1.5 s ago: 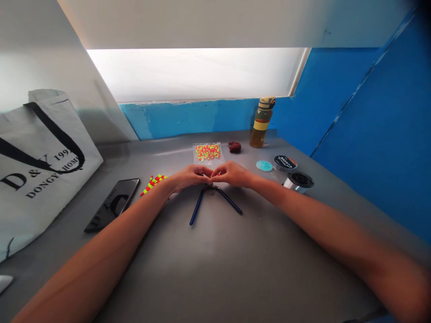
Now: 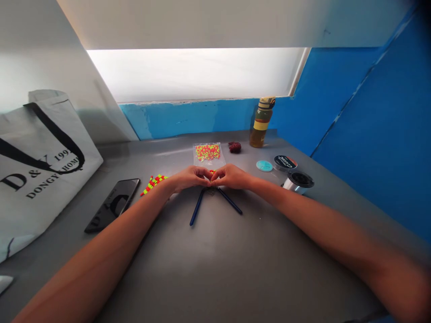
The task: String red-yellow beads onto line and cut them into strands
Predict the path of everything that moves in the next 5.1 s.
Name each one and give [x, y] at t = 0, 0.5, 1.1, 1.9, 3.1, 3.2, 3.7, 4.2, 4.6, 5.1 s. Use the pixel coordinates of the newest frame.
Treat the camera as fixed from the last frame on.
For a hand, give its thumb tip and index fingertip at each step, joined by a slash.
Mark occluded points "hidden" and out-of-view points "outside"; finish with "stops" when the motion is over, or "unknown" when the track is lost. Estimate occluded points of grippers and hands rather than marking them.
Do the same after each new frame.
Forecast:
blue-handled cutting pliers: [211, 194] [211, 194] [211, 194] [211, 194] [211, 194] [211, 194] [211, 194] [213, 189] [224, 156] [221, 162]
red-yellow bead strand: hidden hidden hidden [219, 173] [226, 184] [229, 184] [228, 186] stops
left hand: [211, 185]/[215, 180] [211, 184]/[215, 181] [211, 186]/[216, 181] [211, 178]/[214, 175] [208, 164]/[205, 161] [209, 165]/[206, 163] [210, 168]/[207, 165] stops
right hand: [212, 185]/[212, 185] [211, 185]/[212, 186] [210, 186]/[212, 187] [210, 177]/[211, 178] [212, 177]/[219, 186] [214, 179]/[222, 186] [223, 193]/[229, 194] [220, 186]/[225, 186] [228, 156]/[233, 158] [220, 172]/[215, 168]

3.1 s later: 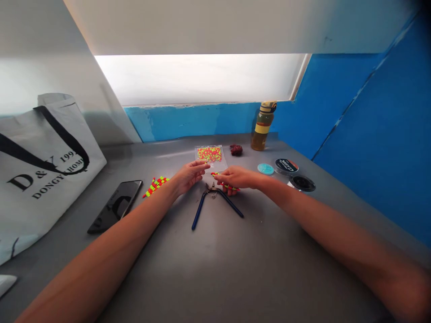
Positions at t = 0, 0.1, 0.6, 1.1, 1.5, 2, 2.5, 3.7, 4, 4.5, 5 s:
blue-handled cutting pliers: [213, 196] [213, 196] [213, 196] [215, 192] [226, 159] [223, 165] [225, 165] [223, 174] [224, 173] [223, 171] [227, 170]
left hand: [210, 166]/[207, 164] [211, 167]/[208, 165] [212, 170]/[209, 167] [212, 170]/[210, 167] [213, 170]/[210, 167] [212, 170]/[211, 168] [212, 169]/[210, 168] [212, 166]/[213, 170] [213, 168]/[214, 170] [215, 169]/[215, 172] [219, 177]/[220, 176]
right hand: [214, 180]/[221, 188] [216, 182]/[224, 188] [225, 196]/[231, 197] [222, 188]/[227, 189] [230, 159]/[235, 161] [222, 175]/[217, 170] [227, 172]/[226, 166] [217, 167]/[230, 178] [217, 166]/[232, 178] [216, 165]/[230, 179] [221, 160]/[226, 174]

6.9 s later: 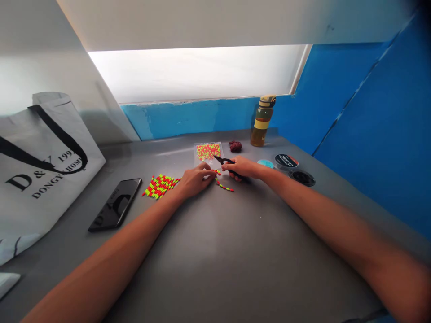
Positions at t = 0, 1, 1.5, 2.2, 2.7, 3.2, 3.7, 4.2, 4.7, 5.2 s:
blue-handled cutting pliers: [226, 163] [227, 163] [224, 167] [222, 169] stops
left hand: [213, 177]/[216, 175] [208, 162]/[206, 162] [205, 159]/[203, 156] [208, 161]/[208, 162] [208, 161]/[208, 163] [208, 161]/[208, 162] [209, 161]/[208, 163] [209, 162]/[208, 159] [209, 163]/[209, 158] [209, 160]/[210, 163]
right hand: [223, 168]/[225, 172] [222, 169]/[227, 172] [220, 174]/[224, 176] [220, 177]/[221, 178] stops

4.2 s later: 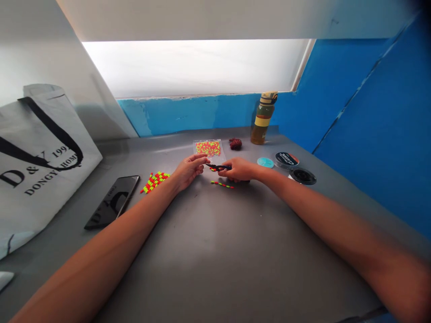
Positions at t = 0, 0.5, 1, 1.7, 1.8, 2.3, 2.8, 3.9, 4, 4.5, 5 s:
blue-handled cutting pliers: [221, 168] [220, 168] [220, 168] [220, 167] [220, 167] [220, 168] [221, 167] [219, 194] [218, 194] [208, 187] [207, 188]
left hand: [208, 159]/[207, 156] [208, 161]/[208, 156] [208, 158]/[210, 161] [208, 160]/[209, 163] [208, 160]/[209, 163] [208, 161]/[208, 163] [208, 161]/[209, 163] [204, 157]/[206, 158] [203, 156]/[205, 157] stops
right hand: [219, 176]/[220, 176] [219, 175]/[222, 177] [219, 176]/[221, 176] [219, 174]/[221, 177] [219, 174]/[221, 177] [219, 174]/[221, 176] [218, 175]/[221, 176] [223, 197]/[219, 187] [227, 192]/[222, 185] [213, 195]/[220, 198] [213, 169]/[208, 158]

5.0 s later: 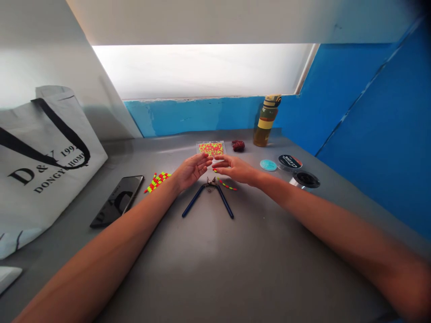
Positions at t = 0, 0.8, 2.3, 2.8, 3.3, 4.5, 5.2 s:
left hand: [205, 155]/[208, 155] [214, 164]/[217, 166] [214, 177]/[218, 174] [213, 179]/[216, 174] [214, 180]/[216, 175] [213, 184]/[216, 178] [213, 184]/[216, 179]
right hand: [217, 170]/[212, 159] [219, 163]/[218, 163] [212, 176]/[210, 178] [212, 177]/[211, 179] [212, 178]/[212, 179] [212, 182]/[212, 184] [213, 183]/[212, 185]

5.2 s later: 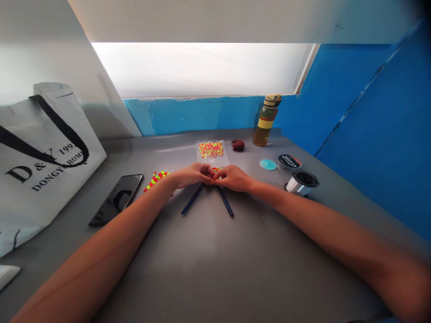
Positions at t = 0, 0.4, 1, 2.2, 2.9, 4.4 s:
blue-handled cutting pliers: [209, 188] [209, 188] [209, 188] [209, 188] [210, 189] [224, 168]
red-yellow bead strand: hidden hidden [231, 181] [233, 193] stops
left hand: [213, 183]/[215, 178] [218, 174]/[220, 171] [212, 163]/[211, 159] [213, 167]/[212, 164] stops
right hand: [213, 182]/[211, 184] [215, 172]/[217, 174] [213, 173]/[216, 181] [218, 177]/[222, 182] [219, 188]/[227, 188] [220, 173]/[227, 168]

